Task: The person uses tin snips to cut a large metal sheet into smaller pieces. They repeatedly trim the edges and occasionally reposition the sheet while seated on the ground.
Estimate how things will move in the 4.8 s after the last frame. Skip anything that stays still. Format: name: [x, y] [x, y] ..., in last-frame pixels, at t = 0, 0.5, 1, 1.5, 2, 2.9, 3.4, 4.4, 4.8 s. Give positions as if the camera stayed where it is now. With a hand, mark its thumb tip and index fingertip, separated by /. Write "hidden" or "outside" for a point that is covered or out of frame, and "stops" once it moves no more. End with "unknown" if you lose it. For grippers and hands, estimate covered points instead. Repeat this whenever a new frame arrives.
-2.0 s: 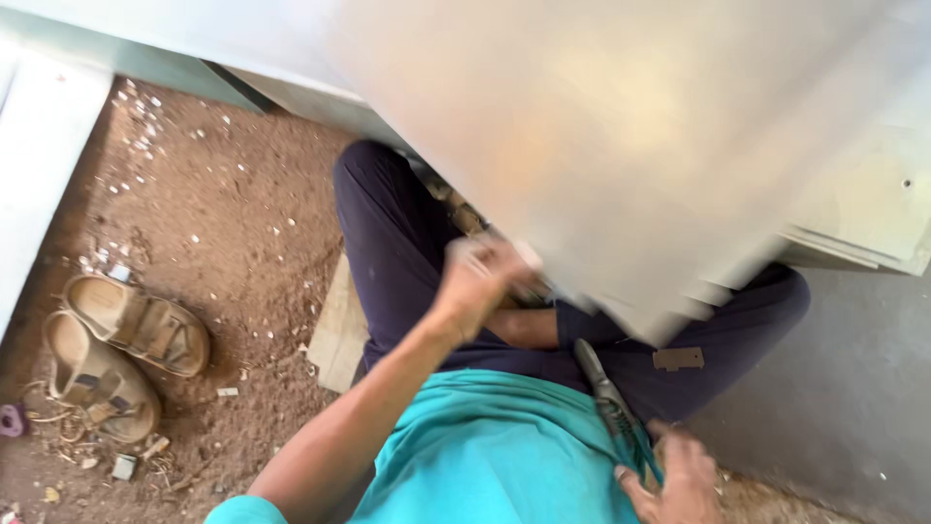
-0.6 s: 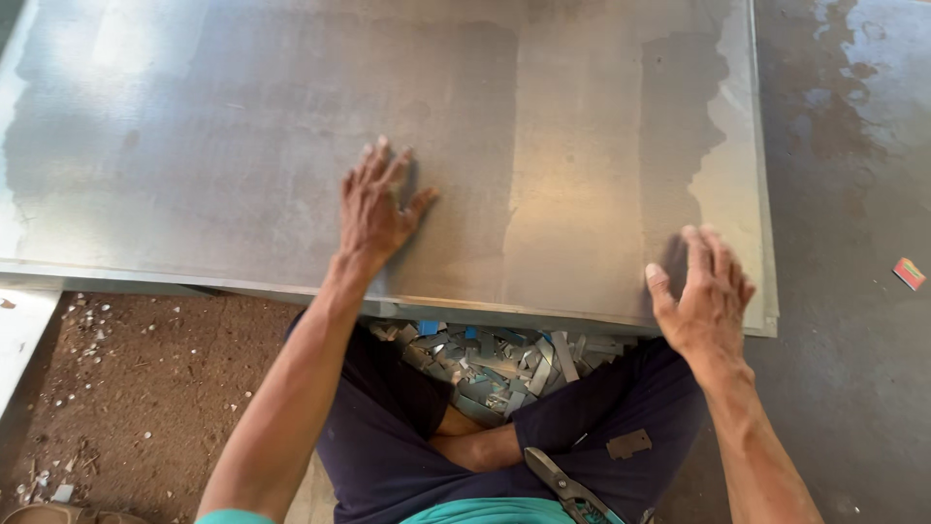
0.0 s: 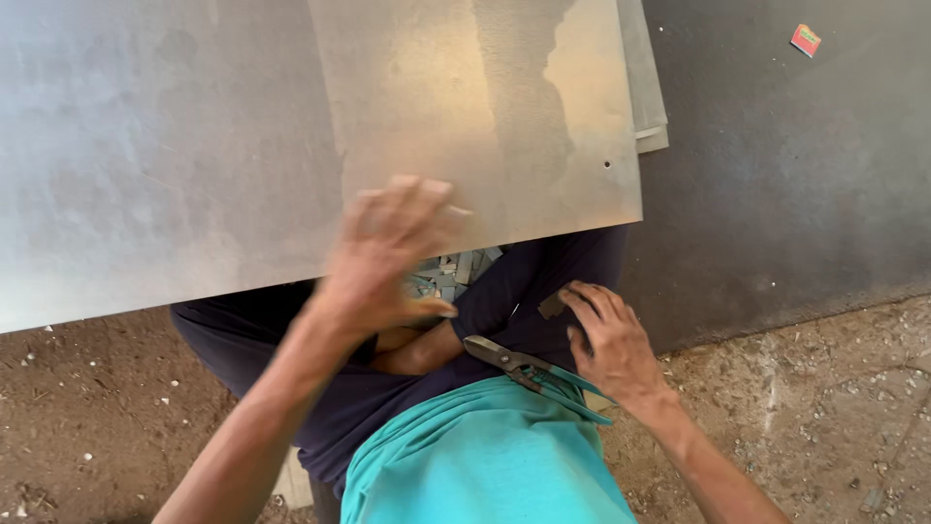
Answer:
large metal sheet: [320, 131] [408, 185] [410, 227] [418, 219] [419, 224] [398, 229] [383, 244] [351, 294] [360, 314]
tin snips with teal handles: [529, 373] [529, 373] [529, 373] [529, 373] [529, 373] [529, 373] [529, 373] [501, 333] [520, 342]
small dark notched metal gauge: [554, 304] [614, 358] [652, 292] [693, 305] [654, 287] [617, 306] [601, 314] stops
left hand: [443, 312]/[455, 208] [494, 295]/[561, 237] [491, 277]/[571, 247] [503, 266]/[579, 237] [494, 275]/[570, 242] [509, 283]/[573, 245] [495, 307]/[495, 303] [376, 395]/[376, 360] [343, 400]/[349, 378]
right hand: [575, 330]/[570, 294] [595, 338]/[596, 333] [634, 287]/[638, 276] [696, 302]/[681, 285] [650, 297]/[658, 285] [612, 288]/[615, 288] [580, 438]/[587, 369] [531, 399]/[505, 382] [547, 390]/[542, 387]

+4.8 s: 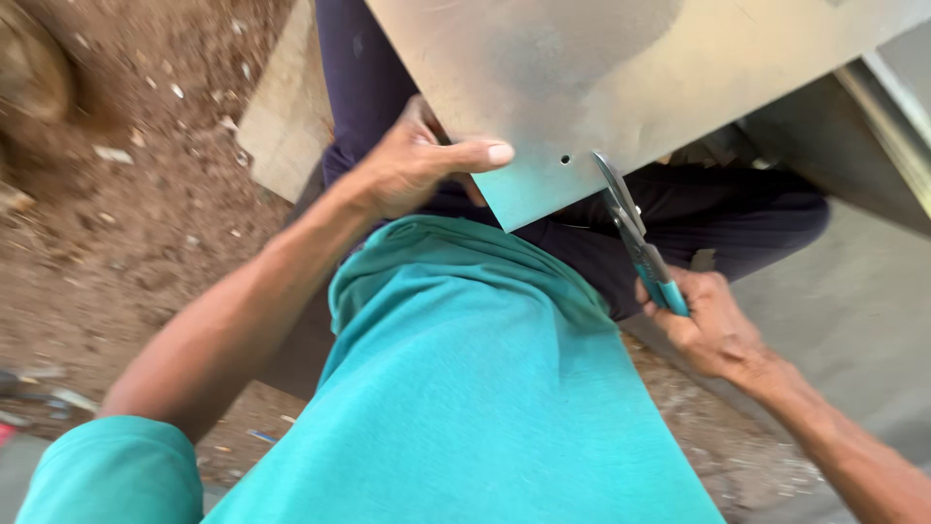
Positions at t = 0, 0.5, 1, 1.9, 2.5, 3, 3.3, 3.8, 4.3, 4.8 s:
large metal sheet: [618, 73] [671, 54] [714, 113] [674, 114] [634, 21] [662, 15] [642, 7] [782, 21] [873, 65] [835, 65]
tin snips with teal handles: [637, 240] [674, 307] [668, 286] [691, 282] [674, 300] [667, 306] [671, 306] [725, 338] [757, 287] [766, 294]
left hand: [500, 155]/[500, 131] [743, 210]/[722, 214] [787, 229]/[766, 222] [741, 236]/[720, 237] [778, 234]/[776, 201] [807, 252]/[804, 222] [784, 235]/[780, 208] [792, 211]/[777, 215] [893, 264]/[874, 252] [895, 272]/[863, 267]
right hand: [657, 312]/[647, 304] [621, 377]/[615, 325] [614, 339]/[615, 308] [632, 306]/[622, 291] [624, 348]/[618, 336] [617, 353]/[609, 342] [621, 355]/[614, 344] [648, 357]/[643, 345] [699, 321]/[702, 284] [689, 321]/[692, 297]

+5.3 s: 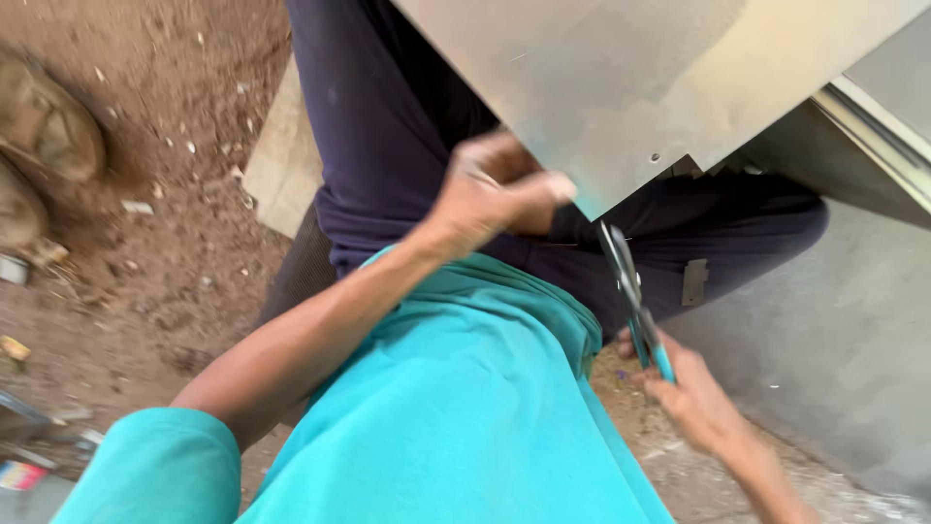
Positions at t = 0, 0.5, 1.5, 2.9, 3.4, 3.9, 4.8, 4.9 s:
large metal sheet: [640, 73] [592, 60] [603, 91] [604, 84] [567, 67] [600, 73] [592, 60] [594, 59]
tin snips with teal handles: [634, 298] [622, 246] [604, 253] [642, 276] [645, 276] [668, 287] [656, 278] [651, 270]
left hand: [558, 178]/[555, 158] [538, 190]/[534, 138] [500, 179]/[513, 164] [698, 188]/[692, 185] [692, 198]/[688, 187] [710, 210]/[707, 210] [725, 209]/[718, 198] [721, 216]/[713, 201]
right hand: [647, 375]/[626, 334] [657, 330]/[619, 278] [643, 331]/[625, 304] [607, 353]/[600, 324] [578, 340]/[577, 299] [605, 317]/[600, 310] [581, 341]/[579, 298] [571, 325]/[574, 292]

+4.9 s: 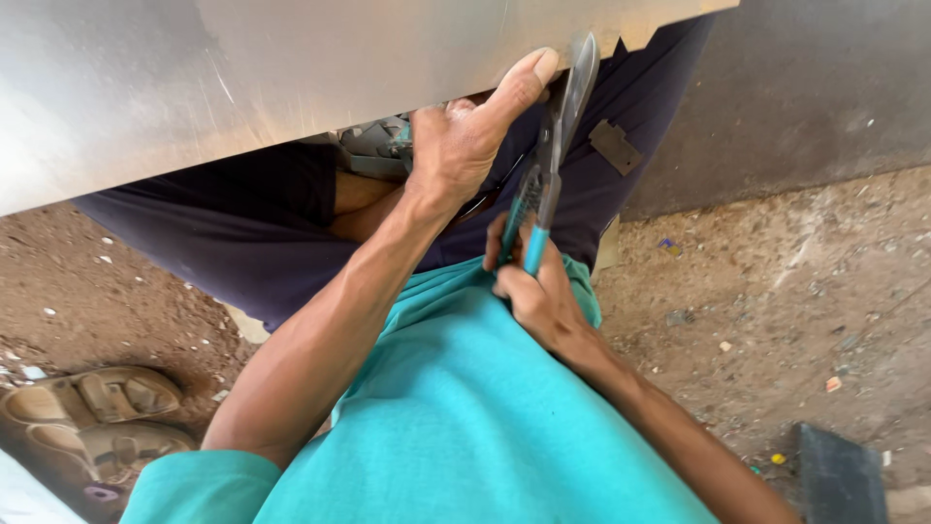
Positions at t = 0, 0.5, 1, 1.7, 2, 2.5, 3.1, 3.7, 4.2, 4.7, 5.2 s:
large metal sheet: [291, 65] [272, 57] [286, 65] [303, 73] [317, 69] [222, 100] [240, 58] [307, 61] [138, 145] [146, 150] [169, 134]
tin snips with teal handles: [548, 167] [596, 135] [574, 216] [429, 165] [470, 143] [465, 149] [578, 112] [556, 205] [351, 224] [298, 185] [285, 182]
left hand: [544, 74]/[541, 59] [552, 39]/[539, 55] [492, 162]/[475, 101] [297, 102]/[330, 87] [294, 104]/[318, 89] [445, 47]/[475, 47] [482, 21]/[497, 44] outside/[4, 305] [136, 208]/[149, 176] [157, 215]/[199, 182] [196, 179]/[230, 161]
right hand: [508, 278]/[497, 243] [628, 221]/[630, 208] [577, 280]/[573, 267] [520, 235]/[504, 213] [553, 204]/[547, 197] [468, 255]/[456, 221] [606, 198]/[614, 193] [562, 257]/[548, 255] [462, 253]/[434, 238] [427, 209]/[407, 198] [416, 237]/[393, 228]

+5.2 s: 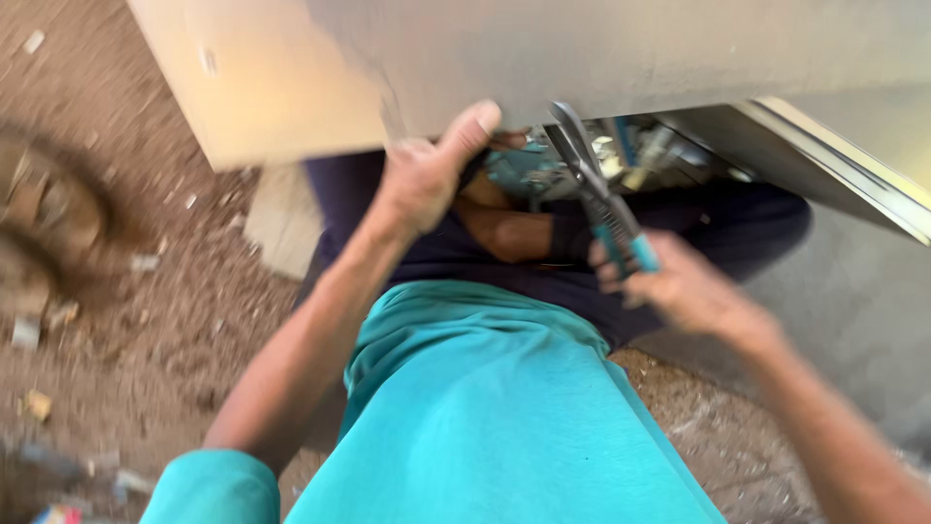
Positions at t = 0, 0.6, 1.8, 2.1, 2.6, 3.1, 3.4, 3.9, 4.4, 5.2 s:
large metal sheet: [495, 61] [483, 58] [565, 69] [619, 66] [642, 79] [650, 82] [641, 75] [668, 102] [747, 115] [737, 139]
tin snips with teal handles: [605, 201] [672, 223] [669, 366] [669, 366] [669, 366] [669, 366] [669, 366] [669, 366] [737, 416] [877, 387]
small dark notched metal gauge: [708, 283] [708, 283] [726, 296] [763, 221] [766, 220] [769, 220] [723, 228] [667, 237] [626, 244] [626, 244]
left hand: [494, 119]/[506, 116] [627, 157]/[632, 158] [470, 155]/[463, 149] [599, 200]/[577, 233] [635, 214]/[586, 252] [636, 213]/[590, 254] [634, 211]/[606, 242] [607, 166]/[602, 172] [778, 280]/[758, 272] [771, 281]/[759, 270]
right hand: [613, 293]/[581, 266] [564, 282]/[564, 281] [757, 300]/[753, 284] [780, 252]/[810, 248] [750, 310]/[748, 290] [797, 246]/[819, 232] [739, 260]/[731, 252] [599, 398]/[616, 353] [602, 395]/[613, 372] [658, 388]/[648, 358]

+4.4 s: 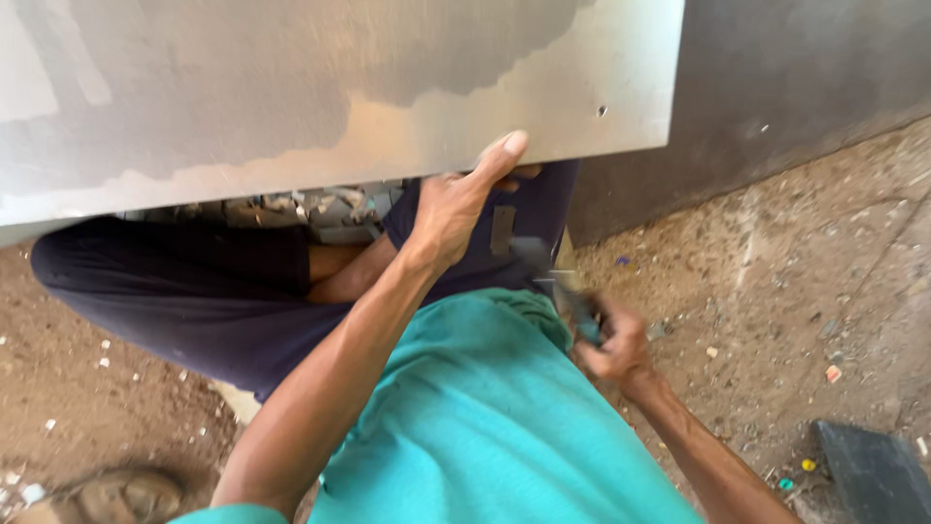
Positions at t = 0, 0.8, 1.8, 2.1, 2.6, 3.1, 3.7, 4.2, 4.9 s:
large metal sheet: [335, 87] [376, 94] [124, 153] [123, 152] [129, 160] [123, 147] [119, 126] [7, 177] [68, 152]
tin snips with teal handles: [564, 295] [604, 175] [81, 397] [22, 374] outside outside [131, 373] [106, 357] [117, 249]
left hand: [516, 147]/[523, 146] [545, 139]/[545, 134] [194, 282]/[205, 274] [184, 269]/[203, 268] [188, 269]/[196, 277] [202, 271]/[210, 279] [178, 260]/[134, 249] [77, 295]/[94, 274] [68, 250]/[109, 263]
right hand: [578, 330]/[574, 301] [579, 296]/[557, 277] [391, 308]/[363, 288] [371, 294]/[344, 275] [346, 288]/[344, 284] [317, 270]/[325, 269] [424, 300]/[420, 296] [386, 265]/[354, 257] [328, 171]/[334, 168]

